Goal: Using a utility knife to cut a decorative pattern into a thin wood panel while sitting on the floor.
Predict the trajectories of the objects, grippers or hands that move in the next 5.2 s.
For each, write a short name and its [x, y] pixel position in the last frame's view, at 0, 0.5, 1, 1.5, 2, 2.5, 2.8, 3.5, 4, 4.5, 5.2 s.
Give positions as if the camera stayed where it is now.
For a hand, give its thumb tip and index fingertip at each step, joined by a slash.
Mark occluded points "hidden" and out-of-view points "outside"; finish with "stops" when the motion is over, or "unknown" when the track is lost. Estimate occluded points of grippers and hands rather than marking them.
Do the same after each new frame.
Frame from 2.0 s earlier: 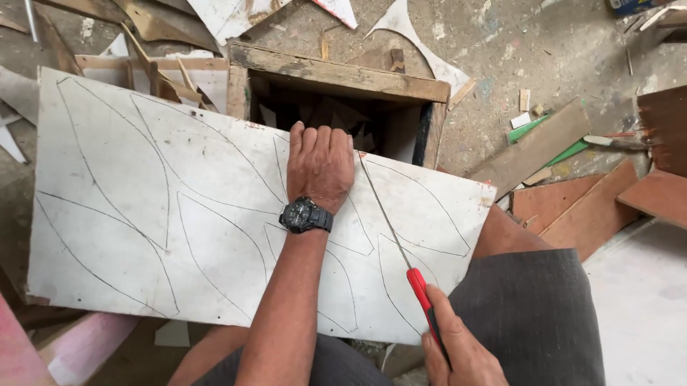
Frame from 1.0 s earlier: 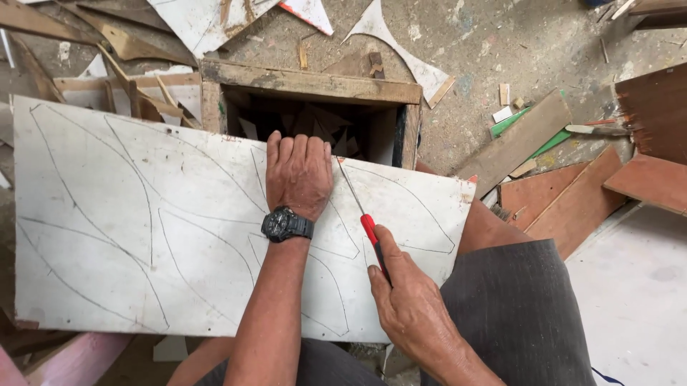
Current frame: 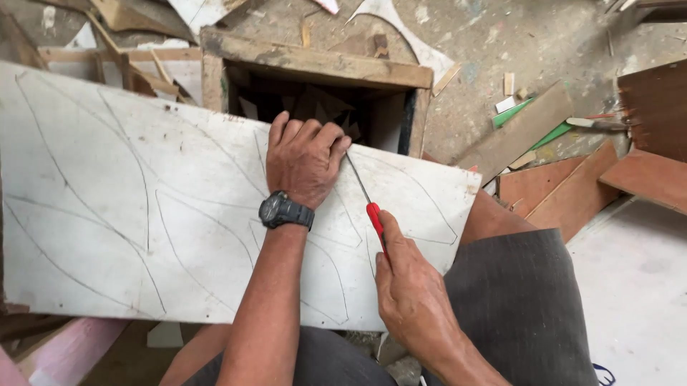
narrow saw knife with red and black handle: [374, 211] [384, 226] [380, 214] [397, 239] [416, 263] [413, 269] [381, 222] [384, 215] [390, 229] [407, 255] [386, 224]
white wood panel with drawn leaf shapes: [228, 209] [237, 204] [234, 204] [236, 202] [235, 199] [236, 207] [231, 205] [234, 205] [237, 206] [233, 196] [234, 205]
right hand: [384, 262]/[386, 210] [393, 274]/[396, 226] [392, 265]/[389, 217] [409, 290]/[406, 240] [425, 318]/[428, 268] [423, 318]/[424, 268] [393, 271]/[391, 220] [395, 272]/[395, 224] [402, 281]/[404, 233] [417, 308]/[414, 257] [395, 280]/[400, 230]

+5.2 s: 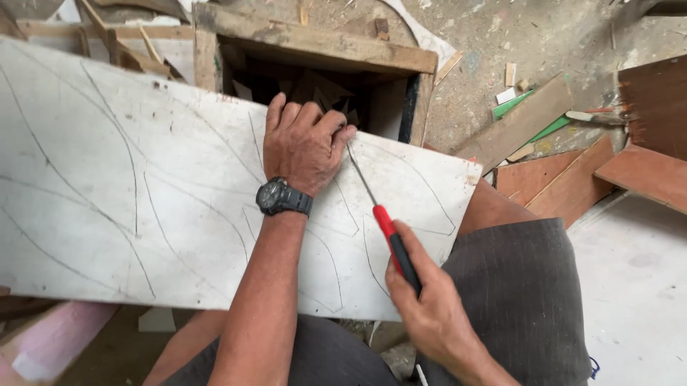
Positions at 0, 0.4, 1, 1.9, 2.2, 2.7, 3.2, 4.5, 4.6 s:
narrow saw knife with red and black handle: [381, 214] [389, 224] [381, 210] [381, 211] [410, 254] [381, 215] [402, 254] [385, 230] [372, 202]
right hand: [390, 271]/[395, 222] [402, 280]/[407, 232] [394, 260]/[396, 216] [391, 265]/[395, 220] [428, 333]/[432, 284] [391, 269]/[394, 223] [414, 315]/[416, 268] [396, 282]/[399, 235] [384, 256]/[386, 210]

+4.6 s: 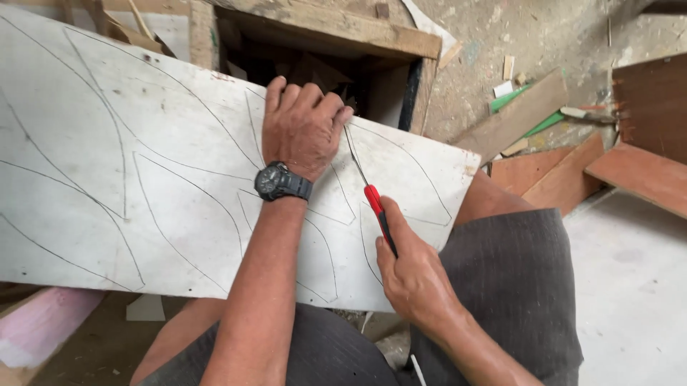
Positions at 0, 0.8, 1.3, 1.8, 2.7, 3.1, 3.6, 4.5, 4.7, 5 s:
narrow saw knife with red and black handle: [371, 194] [368, 200] [404, 259] [415, 265] [398, 270] [405, 251] [405, 252] [375, 201] [398, 228] [370, 196]
white wood panel with drawn leaf shapes: [216, 177] [215, 188] [217, 189] [215, 181] [211, 185] [215, 190] [217, 192] [215, 182] stops
left hand: [344, 105]/[331, 112] [358, 99]/[329, 124] [358, 96]/[334, 124] [360, 95]/[339, 123] [354, 92]/[335, 121] [355, 96]/[336, 124] [359, 94]/[338, 121] [357, 95]/[337, 122] stops
right hand: [384, 247]/[385, 202] [376, 249]/[379, 200] [417, 309]/[415, 260] [430, 324]/[430, 271] [420, 332]/[418, 276] [421, 305]/[420, 257] [421, 306]/[419, 258] [388, 255]/[387, 209] [414, 285]/[414, 237] [380, 245]/[379, 202]

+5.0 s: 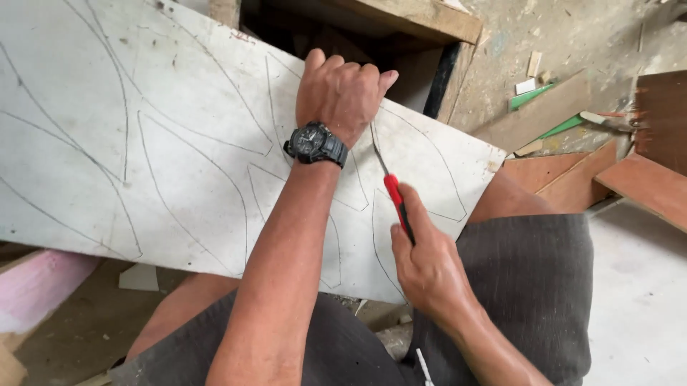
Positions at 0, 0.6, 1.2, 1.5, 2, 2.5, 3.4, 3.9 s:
narrow saw knife with red and black handle: [392, 183] [430, 270] [425, 283] [397, 223] [399, 217] [422, 275] [423, 277] [413, 260]
white wood panel with drawn leaf shapes: [223, 148] [218, 150] [220, 155] [223, 151] [222, 155] [223, 164] [220, 152] [221, 152]
right hand: [397, 236]/[400, 191] [442, 329]/[446, 278] [435, 341]/[438, 286] [409, 281]/[408, 233] [409, 268]/[412, 224] [434, 340]/[437, 288] [436, 339]/[439, 287] [424, 322]/[424, 263]

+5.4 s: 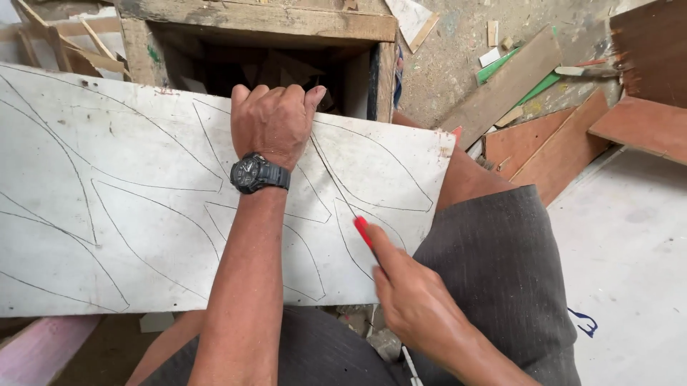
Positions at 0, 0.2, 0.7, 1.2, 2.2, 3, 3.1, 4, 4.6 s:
narrow saw knife with red and black handle: [362, 224] [369, 254] [359, 230] [375, 253] [398, 269] [403, 288] [400, 270] [357, 225] [403, 284]
right hand: [385, 284]/[370, 232] [387, 301]/[379, 247] [378, 279]/[368, 227] [397, 310]/[380, 256] [421, 339]/[404, 281] [427, 340]/[418, 289] [423, 326]/[412, 276] [378, 275]/[361, 221] [432, 353]/[419, 296]

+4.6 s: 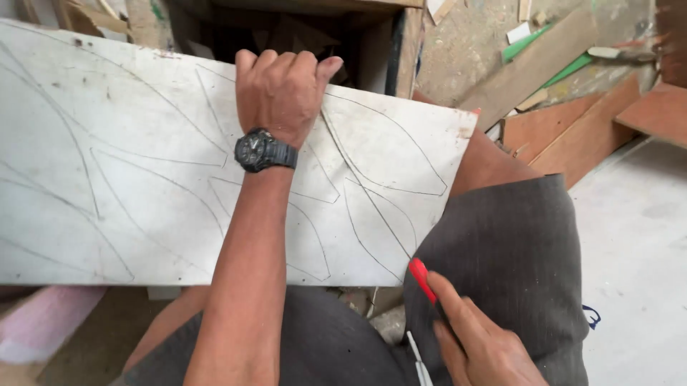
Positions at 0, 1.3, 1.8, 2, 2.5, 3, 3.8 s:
narrow saw knife with red and black handle: [418, 268] [433, 287] [383, 221] [384, 218] [435, 290] [377, 210] [383, 214]
right hand: [442, 338]/[434, 282] [459, 339]/[446, 284] [403, 266]/[388, 210] [403, 267]/[391, 212] [459, 344]/[449, 292] [397, 264]/[383, 208] [405, 263]/[387, 209]

